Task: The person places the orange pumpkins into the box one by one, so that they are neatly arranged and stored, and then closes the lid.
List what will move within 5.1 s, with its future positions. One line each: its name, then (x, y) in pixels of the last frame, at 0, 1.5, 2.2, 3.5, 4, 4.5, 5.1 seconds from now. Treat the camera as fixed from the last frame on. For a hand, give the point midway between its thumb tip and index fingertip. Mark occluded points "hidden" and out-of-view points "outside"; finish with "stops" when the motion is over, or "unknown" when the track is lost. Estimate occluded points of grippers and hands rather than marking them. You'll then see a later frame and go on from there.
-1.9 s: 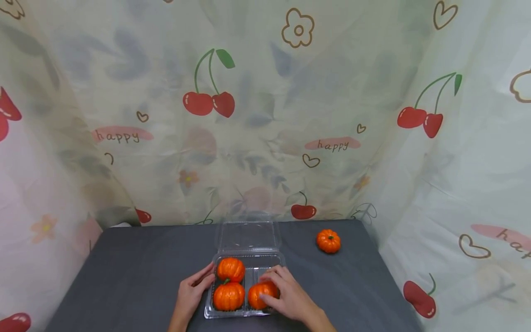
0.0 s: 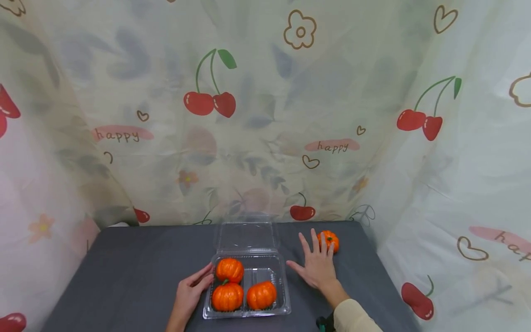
small orange pumpkin: (329, 242) (326, 241) (324, 242) (321, 243) (317, 241) (309, 238) (300, 236)
right hand: (293, 244) (328, 230) (324, 235) (322, 234) (318, 230) (309, 229) (300, 227)

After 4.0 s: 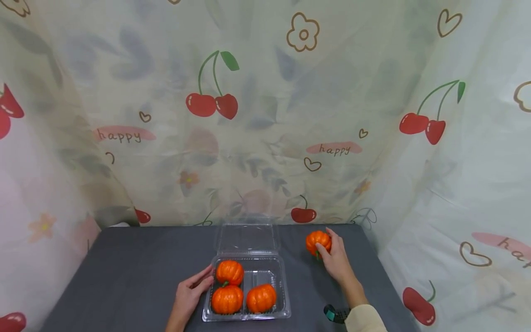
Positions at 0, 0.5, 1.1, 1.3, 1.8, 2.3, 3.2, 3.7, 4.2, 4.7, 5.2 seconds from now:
small orange pumpkin: (319, 243) (310, 240) (301, 239) (297, 239) (286, 244) (276, 252) (264, 261) (260, 268) (257, 273) stops
right hand: (319, 232) (310, 231) (301, 230) (298, 231) (287, 237) (277, 247) (267, 258) (267, 264) (266, 263) (272, 253) (279, 248)

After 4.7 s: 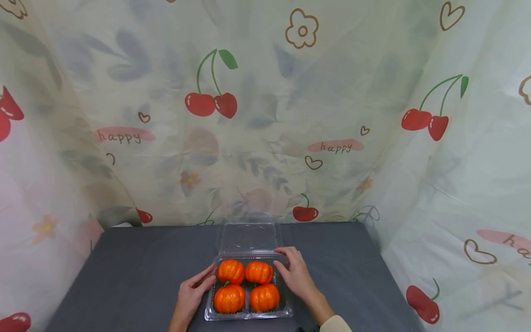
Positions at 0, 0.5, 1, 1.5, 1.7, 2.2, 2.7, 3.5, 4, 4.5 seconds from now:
right hand: (274, 253) (281, 247) (280, 248) (279, 244) (279, 243) (279, 240) (280, 240) (280, 235) stops

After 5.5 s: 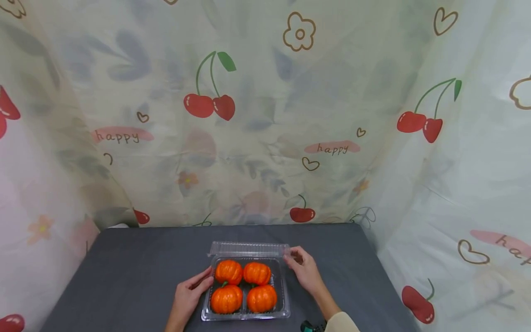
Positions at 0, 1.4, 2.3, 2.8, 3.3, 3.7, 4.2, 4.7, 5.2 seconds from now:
clear plastic hinged box: (246, 281) (246, 286) (246, 280) (245, 269) (243, 260) stops
small orange pumpkin: (262, 299) (262, 299) (261, 293) (260, 281) (256, 271) stops
small orange pumpkin: (257, 274) (257, 274) (257, 269) (256, 259) (253, 250) stops
left hand: (215, 267) (213, 266) (214, 264) (213, 262) (210, 265) (208, 269) (210, 275) stops
right hand: (284, 252) (283, 265) (282, 274) (280, 263) (278, 254) (277, 257) (277, 276) stops

